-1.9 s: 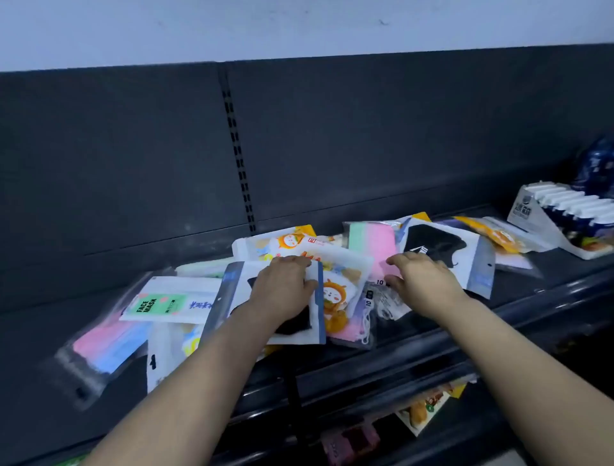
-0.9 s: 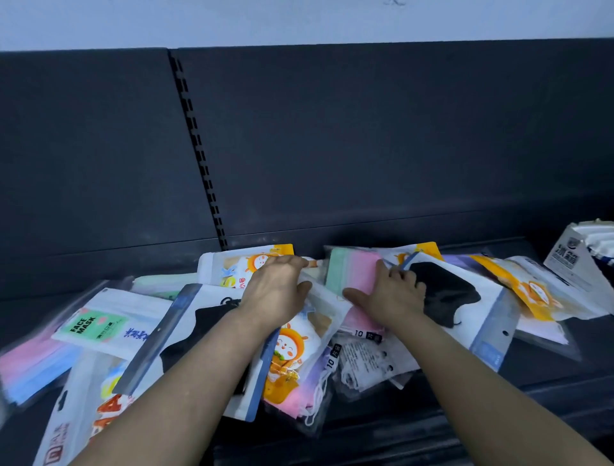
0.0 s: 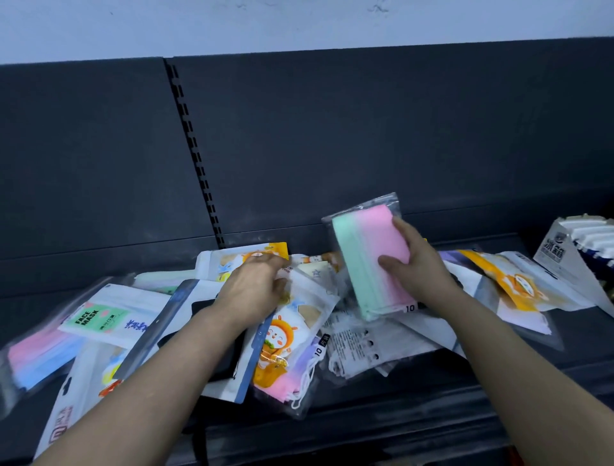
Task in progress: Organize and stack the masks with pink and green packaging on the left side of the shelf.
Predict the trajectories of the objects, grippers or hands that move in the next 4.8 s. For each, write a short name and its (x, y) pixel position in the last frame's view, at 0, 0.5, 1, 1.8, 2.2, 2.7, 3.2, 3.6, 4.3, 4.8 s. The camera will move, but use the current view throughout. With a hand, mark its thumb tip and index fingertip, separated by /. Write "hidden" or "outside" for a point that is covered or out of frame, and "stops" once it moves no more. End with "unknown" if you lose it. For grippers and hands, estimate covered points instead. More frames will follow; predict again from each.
pink and green mask pack: (372, 259) (300, 292) (310, 280) (298, 316) (298, 322) (334, 324) (314, 321) (195, 361) outside outside
pink and purple mask pack: (296, 377) (296, 377) (296, 377) (296, 377) (251, 360) (270, 353) (242, 401) outside outside outside
black mask in white pack: (197, 336) (216, 335) (84, 321) stops
white and orange cartoon mask pack: (291, 327) (291, 327) (262, 318) (243, 279) stops
left hand: (283, 275)/(290, 257) (257, 348)/(234, 292) (260, 344)/(269, 321) (212, 306)/(225, 293) (210, 352)/(207, 349) (264, 352)/(214, 339) (202, 408)/(206, 350) outside/(12, 450) outside outside
right hand: (382, 255)/(395, 214) (307, 282)/(312, 239) (320, 272)/(333, 230) (307, 306)/(320, 258) (302, 310)/(307, 265) (333, 315)/(333, 268) (317, 310)/(319, 260) (201, 346)/(214, 286) outside outside

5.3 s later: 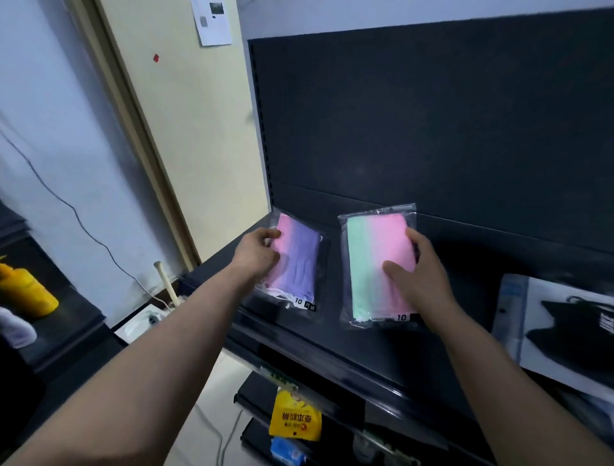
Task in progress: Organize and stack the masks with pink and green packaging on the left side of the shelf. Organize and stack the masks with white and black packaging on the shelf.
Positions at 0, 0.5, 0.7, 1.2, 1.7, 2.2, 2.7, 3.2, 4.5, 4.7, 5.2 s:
pink and green mask pack: (381, 266) (331, 257) (323, 253) (281, 254) (286, 248) stops
pink and purple mask pack: (294, 259) (274, 253) (271, 255) hidden hidden hidden hidden hidden hidden hidden hidden
left hand: (268, 258)/(278, 235) (257, 250)/(266, 235) (255, 245)/(268, 229) (239, 221)/(252, 207) (295, 235)/(311, 228) (493, 338)/(514, 331) outside outside outside outside outside
right hand: (387, 262)/(407, 227) (332, 253)/(354, 222) (320, 251)/(345, 221) (277, 249)/(306, 229) (348, 276)/(360, 261) outside outside outside outside outside outside

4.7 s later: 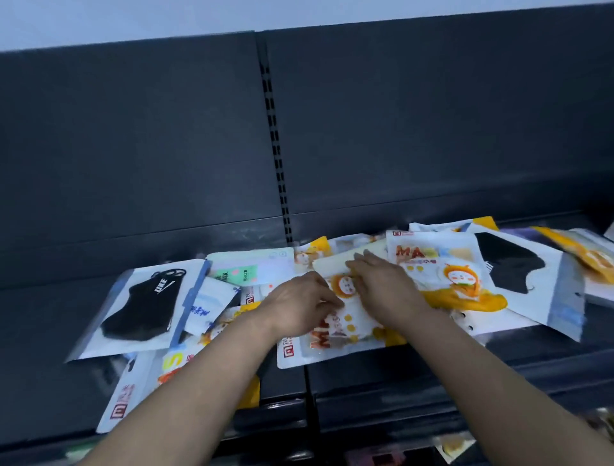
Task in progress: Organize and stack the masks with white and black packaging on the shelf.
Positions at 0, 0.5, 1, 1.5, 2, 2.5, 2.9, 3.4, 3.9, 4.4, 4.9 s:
cream face mask pack with green label: (345, 259) (345, 259) (377, 250) (366, 235) (226, 250) (51, 319) outside (26, 313) (66, 308) (149, 302) (199, 291)
white face mask pack with green label and blue lettering: (209, 306) (209, 306) (209, 306) (209, 306) (209, 306) (209, 306) (209, 306) (250, 307) (268, 304) (289, 285) (325, 274)
white and orange cartoon mask pack: (336, 322) (345, 340) stops
left hand: (335, 302)/(343, 300) (307, 268)/(311, 255) (369, 277)/(353, 242) (344, 236)/(355, 213) (216, 238)/(212, 216) (67, 310)/(69, 288) (62, 300)/(68, 275) (152, 281)/(161, 260) (149, 283)/(159, 262) (178, 282)/(186, 261) (203, 273)/(200, 252)
right hand: (359, 278)/(347, 258) (365, 285)/(356, 264) (392, 300)/(417, 264) (374, 305)/(396, 262) (294, 287)/(289, 273) (203, 299)/(200, 277) (189, 295)/(210, 264) (233, 287)/(232, 268) (257, 294)/(263, 260) (278, 296)/(289, 248) (340, 254)/(335, 226)

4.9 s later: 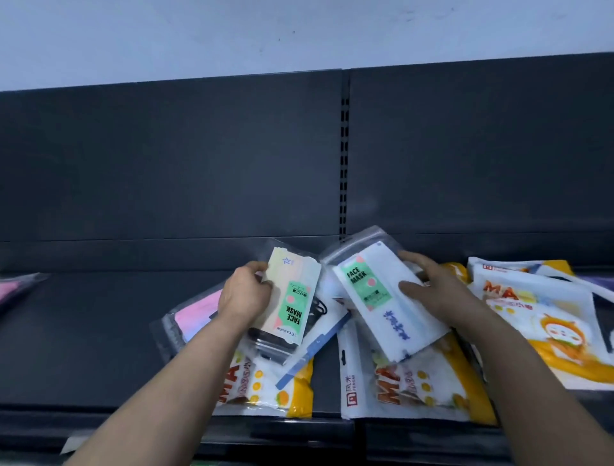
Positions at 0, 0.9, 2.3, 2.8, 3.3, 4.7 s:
cream face mask pack with green label: (288, 298) (52, 318) hidden hidden hidden hidden
white face mask pack with green label and blue lettering: (386, 298) (140, 304) (75, 302) stops
pink and blue mask pack: (195, 317) (195, 317) (195, 317) (195, 317) (217, 311) (314, 285)
black mask in white pack: (317, 322) (317, 322) (317, 322) (317, 322) (348, 319) (381, 323)
left hand: (265, 280)/(264, 261) (21, 307)/(29, 292) (57, 283)/(74, 269) (187, 295)/(199, 287) (225, 306)/(210, 285) (297, 275)/(299, 263)
right hand: (400, 280)/(397, 252) (153, 296)/(150, 265) (105, 307)/(118, 294) (230, 329)/(251, 303) (273, 313)/(285, 295) (401, 317)/(394, 296)

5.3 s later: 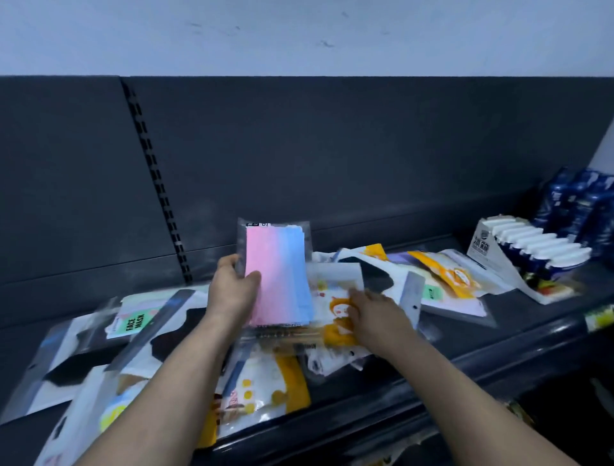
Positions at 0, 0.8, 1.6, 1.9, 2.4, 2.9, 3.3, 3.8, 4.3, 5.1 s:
pink and blue mask pack: (277, 276) (320, 283) (329, 276) (302, 268) (0, 383) hidden hidden outside outside outside
pastel lilac and green face mask pack: (443, 296) (419, 298) (416, 294) (392, 256) (151, 333) outside outside outside outside outside
white and orange cartoon mask pack: (331, 306) (279, 328) stops
left hand: (256, 272)/(248, 258) (298, 274)/(289, 261) (308, 269)/(298, 257) (278, 264)/(259, 243) outside unknown
right hand: (351, 306)/(351, 289) (395, 304)/(379, 290) (432, 280)/(435, 252) (418, 249)/(415, 223) (173, 316)/(168, 287) outside outside outside outside outside

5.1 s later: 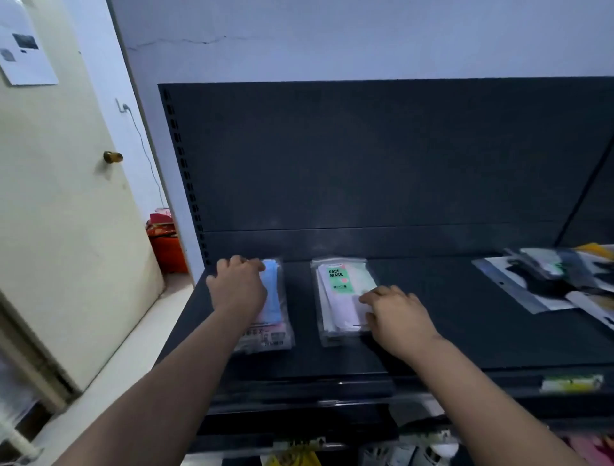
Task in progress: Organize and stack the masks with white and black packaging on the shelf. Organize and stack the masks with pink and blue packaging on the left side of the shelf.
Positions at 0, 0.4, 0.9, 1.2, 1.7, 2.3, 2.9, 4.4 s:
pastel rainbow face mask pack: (547, 261) (547, 261) (547, 261) (547, 261) (547, 261) (561, 270) (563, 278) outside
left hand: (251, 278)/(262, 260) (378, 282)/(385, 280) outside outside (551, 268)/(537, 261) (552, 274)/(532, 258) (578, 274)/(542, 257) outside
right hand: (374, 312)/(361, 296) (498, 330)/(488, 312) outside outside outside outside outside outside

